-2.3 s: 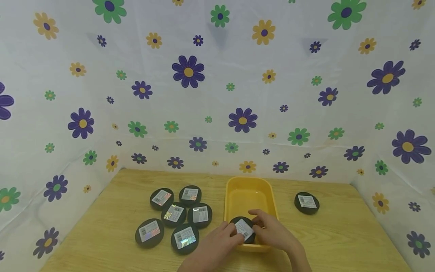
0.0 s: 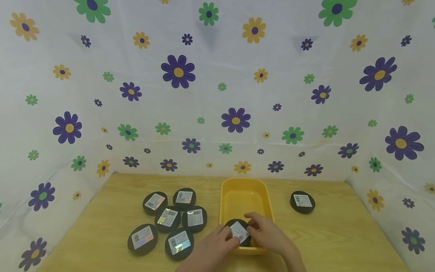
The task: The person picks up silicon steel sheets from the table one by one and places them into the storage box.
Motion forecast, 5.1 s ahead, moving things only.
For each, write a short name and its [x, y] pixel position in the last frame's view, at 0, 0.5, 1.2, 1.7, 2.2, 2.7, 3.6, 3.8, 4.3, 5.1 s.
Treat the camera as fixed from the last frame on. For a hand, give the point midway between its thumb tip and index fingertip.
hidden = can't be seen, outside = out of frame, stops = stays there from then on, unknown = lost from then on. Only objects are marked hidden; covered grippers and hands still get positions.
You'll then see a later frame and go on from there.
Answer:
right hand: [236, 218] [236, 218] [236, 219] [236, 218] [235, 218] [235, 218] [252, 203] [256, 202] [260, 201] [282, 198]

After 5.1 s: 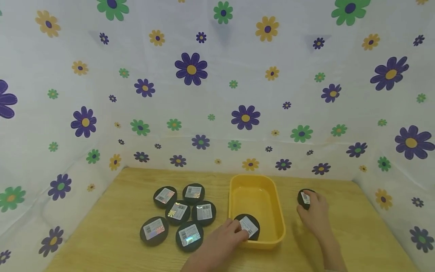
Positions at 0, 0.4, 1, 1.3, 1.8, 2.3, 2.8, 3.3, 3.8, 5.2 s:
black round steel sheet with label: [308, 199] [308, 199] [308, 199] [308, 199] [308, 198] [307, 199] [307, 200] [310, 201] [307, 198] [271, 206]
right hand: [290, 195] [289, 191] [293, 194] [294, 194] [294, 192] [294, 192] [296, 195] [297, 198] [293, 196] [260, 201]

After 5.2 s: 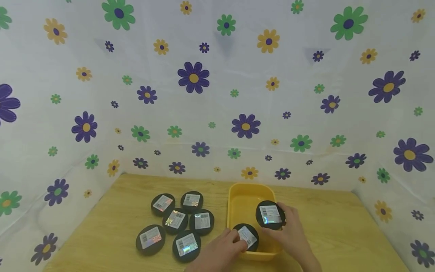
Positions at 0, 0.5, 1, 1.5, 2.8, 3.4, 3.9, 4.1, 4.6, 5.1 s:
black round steel sheet with label: [271, 215] [262, 221] [259, 225] [257, 227] [256, 229] [256, 229] [258, 230] [258, 229] stops
right hand: [259, 210] [252, 216] [248, 221] [247, 222] [247, 223] [245, 224] [248, 228] [248, 231] stops

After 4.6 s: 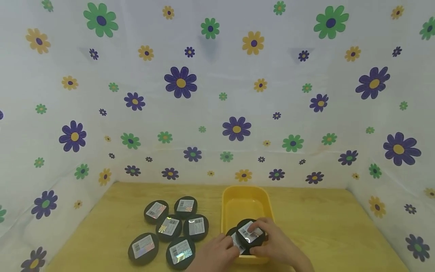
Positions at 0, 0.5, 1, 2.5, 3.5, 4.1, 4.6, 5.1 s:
black round steel sheet with label: [251, 233] [249, 234] [246, 236] [241, 238] stops
right hand: [240, 234] [240, 234] [239, 235] [235, 236] [234, 236] [238, 233] [248, 229] [257, 230]

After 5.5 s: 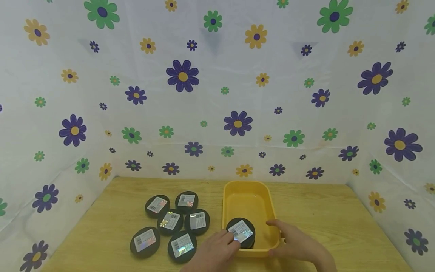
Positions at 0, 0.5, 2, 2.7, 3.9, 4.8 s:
left hand: [228, 244] [228, 244] [185, 221] [184, 232] [185, 235] [186, 238]

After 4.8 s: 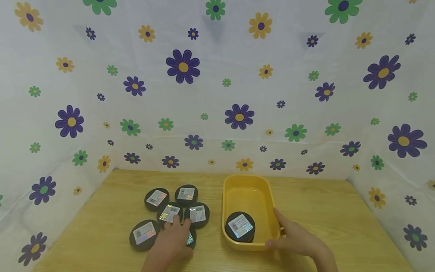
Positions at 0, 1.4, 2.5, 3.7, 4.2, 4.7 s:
black round steel sheet with label: [182, 239] [183, 239] [185, 240] [193, 206] [229, 186] [239, 187]
left hand: [185, 231] [185, 231] [186, 232] [198, 203] [226, 184] [236, 184]
right hand: [259, 219] [259, 219] [259, 222] [263, 240] stops

